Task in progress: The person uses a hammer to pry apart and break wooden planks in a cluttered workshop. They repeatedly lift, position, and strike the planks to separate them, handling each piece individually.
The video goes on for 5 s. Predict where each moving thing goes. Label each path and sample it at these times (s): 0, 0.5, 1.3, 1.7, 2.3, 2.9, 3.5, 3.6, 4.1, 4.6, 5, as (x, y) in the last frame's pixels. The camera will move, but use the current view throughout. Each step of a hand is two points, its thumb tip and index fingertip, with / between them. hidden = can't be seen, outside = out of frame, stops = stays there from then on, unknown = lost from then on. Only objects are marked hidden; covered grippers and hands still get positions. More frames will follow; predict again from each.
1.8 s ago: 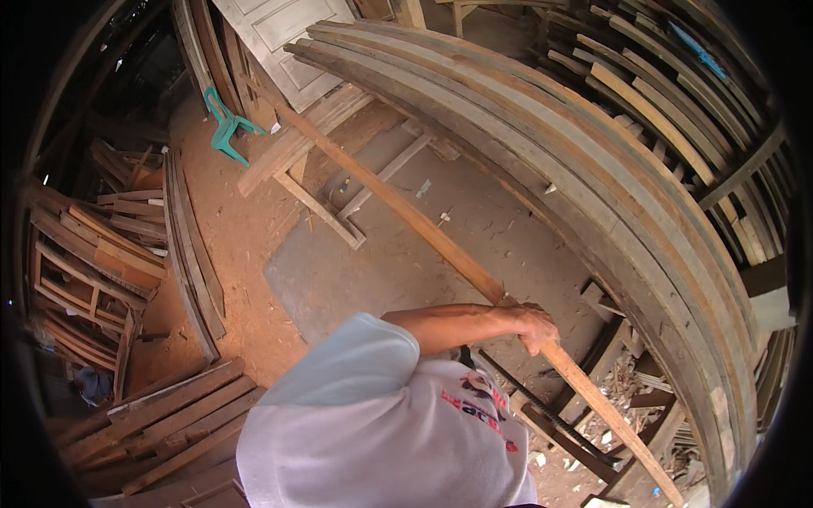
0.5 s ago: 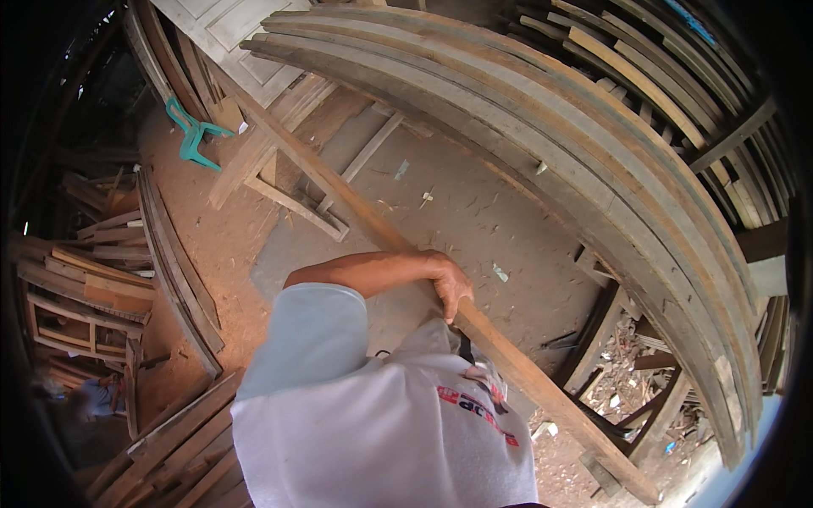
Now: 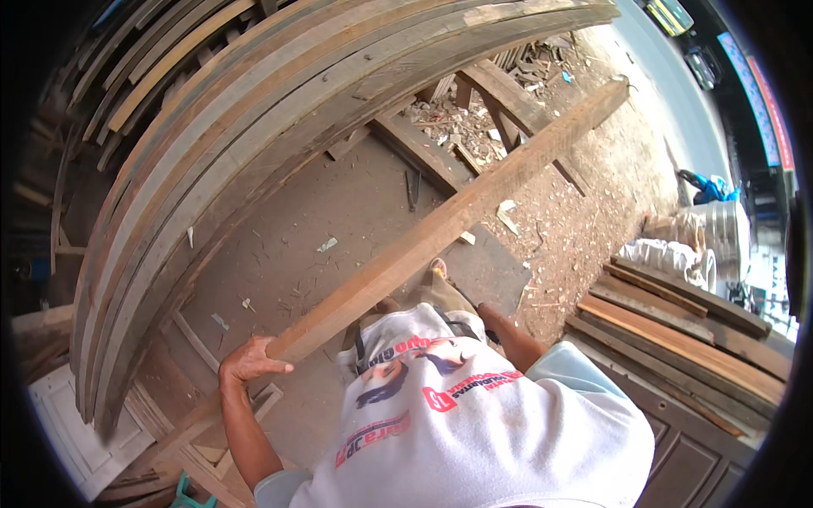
long wooden plank: (337, 314) (309, 294) (398, 228) (365, 256) (450, 203) (421, 248) (396, 240) (386, 243) (360, 263) (414, 206) (398, 217)
black-handled claw hammer: hidden hidden (478, 311) (504, 316) (653, 240) (681, 247) (690, 192) (684, 172) (639, 118) (681, 111) (632, 59)
left hand: (289, 370)/(287, 346) (275, 365)/(263, 331) (391, 260)/(382, 231) (351, 300)/(338, 270) (444, 240)/(433, 194) (525, 168)/(522, 127) (516, 151)/(486, 124) (511, 147)/(477, 122) (512, 124)/(470, 123) (521, 121)/(493, 97) (557, 118)/(524, 99)
right hand: (471, 323)/(478, 315) (461, 344)/(467, 346) (470, 331)/(474, 334) (494, 333)/(497, 338) (635, 236)/(627, 241) (665, 231)/(654, 223) (674, 172)/(659, 159) (671, 159)/(655, 144) (647, 113)/(617, 108) (674, 97)/(662, 98) (608, 48)/(597, 42)

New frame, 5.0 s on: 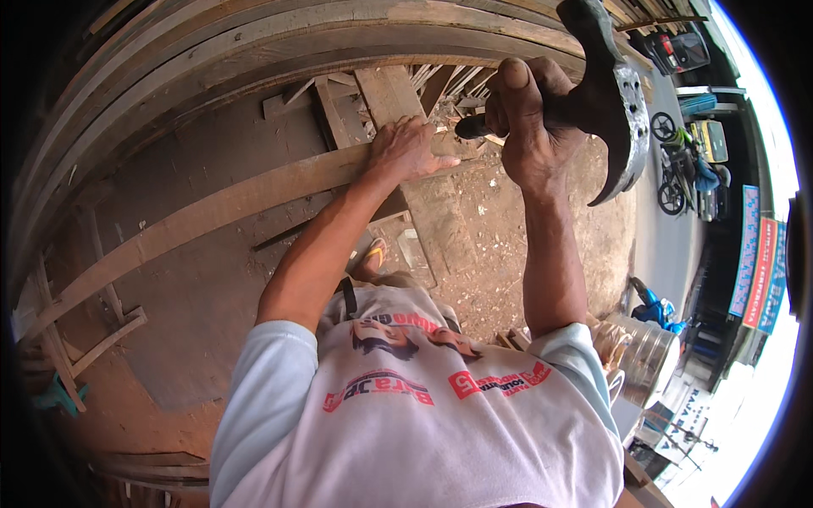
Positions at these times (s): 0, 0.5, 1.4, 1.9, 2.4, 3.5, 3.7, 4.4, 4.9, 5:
long wooden plank: (203, 216) (192, 220) (233, 212) (230, 212) (223, 217) (250, 202) stops
black-handled claw hammer: (565, 108) (475, 47) (561, 76) (602, 106) (591, 159) (615, 130) (621, 129) (570, 102) stops
left hand: (456, 164)/(431, 127) (454, 161)/(433, 129) (468, 160)/(439, 131) (468, 154)/(434, 143) (451, 157)/(430, 142) (455, 147)/(440, 134) (459, 148)/(438, 135) (459, 142)/(437, 135) stops
right hand: (507, 69)/(502, 58) (415, 38)/(435, 41) (568, 12)/(597, 5) (601, 79)/(579, 88) (621, 141)/(597, 154) (640, 111)/(616, 108) (638, 108)/(614, 110) (613, 67)/(598, 77) stops

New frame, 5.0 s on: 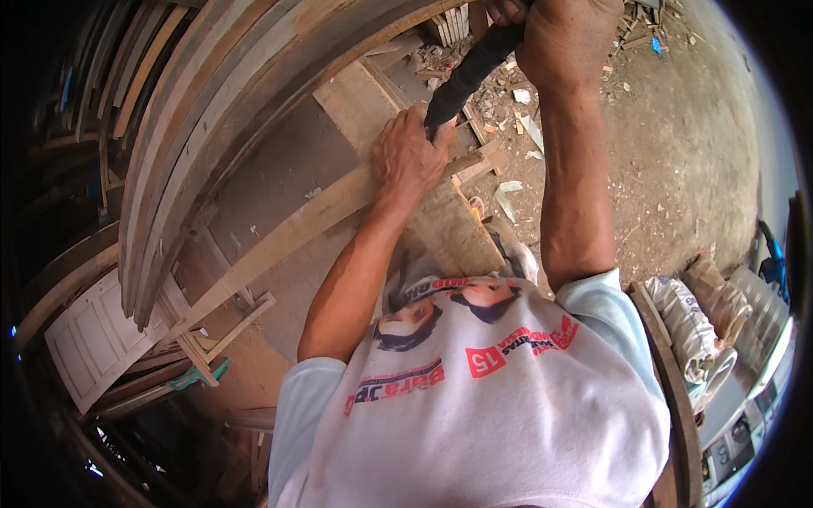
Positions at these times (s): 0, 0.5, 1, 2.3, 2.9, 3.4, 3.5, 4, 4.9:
long wooden plank: (282, 241) (276, 251) (274, 252) (271, 253) (271, 253) (271, 253) (271, 253) (244, 276) (246, 273)
black-handled claw hammer: (493, 48) (580, 59) (577, 95) (546, 49) (486, 16) (414, 155) (432, 166) (433, 64) (535, 225)
left hand: (447, 124)/(423, 119) (447, 143)/(430, 123) (440, 139)/(432, 126) (394, 110)/(395, 101) (421, 109)/(418, 106) (417, 114)/(418, 111) (419, 114)/(420, 113) (401, 209)/(362, 156) (381, 211)/(356, 175)
right hand: outside outside/(604, 12) (652, 54)/(638, 72) outside outside (324, 112)/(366, 108) (329, 104)/(370, 99) (342, 57)/(388, 73) (488, 206)/(497, 189)

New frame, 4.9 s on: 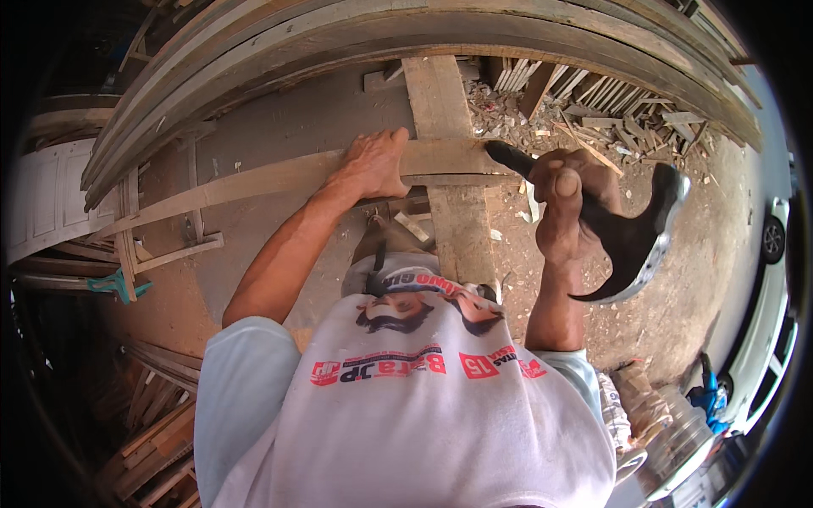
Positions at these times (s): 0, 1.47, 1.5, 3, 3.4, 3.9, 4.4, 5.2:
long wooden plank: (241, 185) (326, 187) (328, 185) (330, 183) (330, 180) (326, 174) stops
black-handled claw hammer: (594, 216) (588, 251) (592, 247) (585, 228) (572, 233) (564, 240) (568, 227) (628, 199)
left hand: (401, 189)/(395, 148) (463, 204)/(464, 149) (465, 205)/(467, 151) (456, 205)/(457, 150) (458, 203)/(456, 148) (453, 197)/(453, 143) (456, 194)/(452, 140) (454, 190)/(449, 135)
right hand: (576, 186)/(571, 186) (587, 243)/(578, 241) (594, 240)/(582, 238) (597, 212)/(576, 228) (591, 217)/(576, 230) (582, 214)/(567, 230) (580, 206)/(563, 227) (626, 194)/(608, 205)

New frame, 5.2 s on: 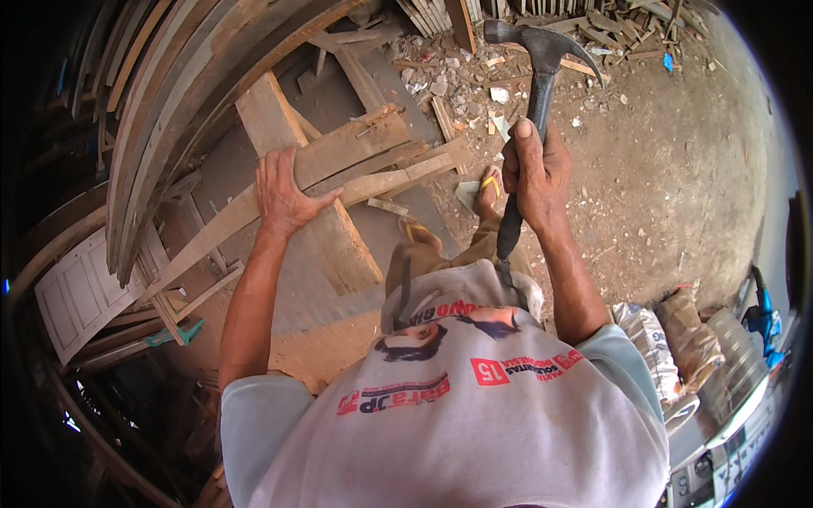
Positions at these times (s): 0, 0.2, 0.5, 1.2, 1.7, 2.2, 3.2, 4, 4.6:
long wooden plank: (229, 221) (228, 221) (227, 220) (227, 222) (224, 222) (225, 222) (225, 223) (225, 234) (202, 269)
black-handled claw hammer: (533, 127) (482, 140) (515, 115) (535, 82) (529, 81) (489, 125) (491, 135) (558, 181) (568, 204)
left hand: (335, 192)/(298, 147) (335, 191)/(297, 148) (336, 192)/(298, 147) (334, 193)/(296, 150) (334, 193)/(296, 150) (335, 194)/(296, 151) (335, 197)/(297, 153) (348, 187)/(316, 142) (378, 216)/(354, 151)
right hand: (516, 124)/(509, 146) (476, 142)/(495, 152) (490, 125)/(499, 131) (517, 73)/(516, 101) (501, 86)/(508, 102) (489, 106)/(508, 120) (485, 139)/(504, 143) (544, 169)/(551, 181) (557, 184)/(563, 196)

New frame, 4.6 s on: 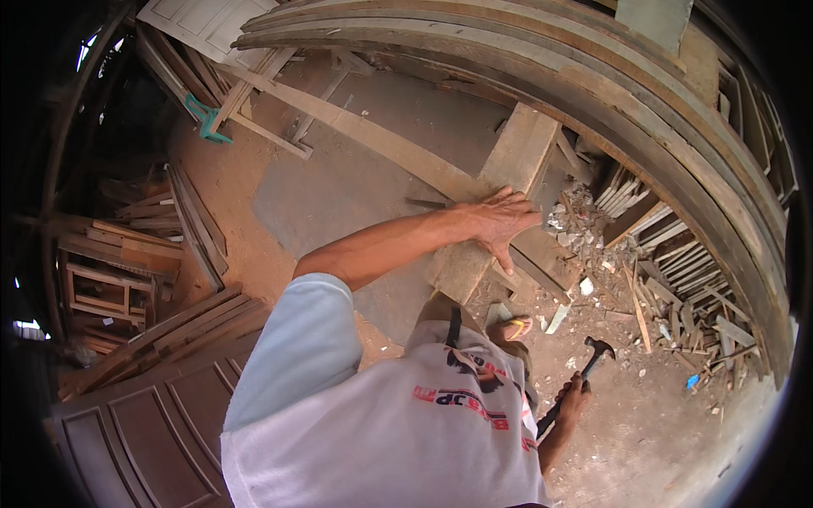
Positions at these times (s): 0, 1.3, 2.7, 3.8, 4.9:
long wooden plank: (362, 131) (439, 164) (432, 158) (423, 157) (417, 159)
black-handled claw hammer: (572, 387) (593, 351) (563, 328) (608, 384) (575, 331)
left hand: (500, 269)/(536, 223) (506, 248)/(538, 214) (510, 240)/(549, 210) (515, 242)/(550, 211) (512, 235)/(547, 207)
right hand: (580, 370)/(573, 380) (589, 351)/(590, 346) (558, 332)/(571, 325) (590, 355)/(587, 359) (565, 327)/(564, 337)

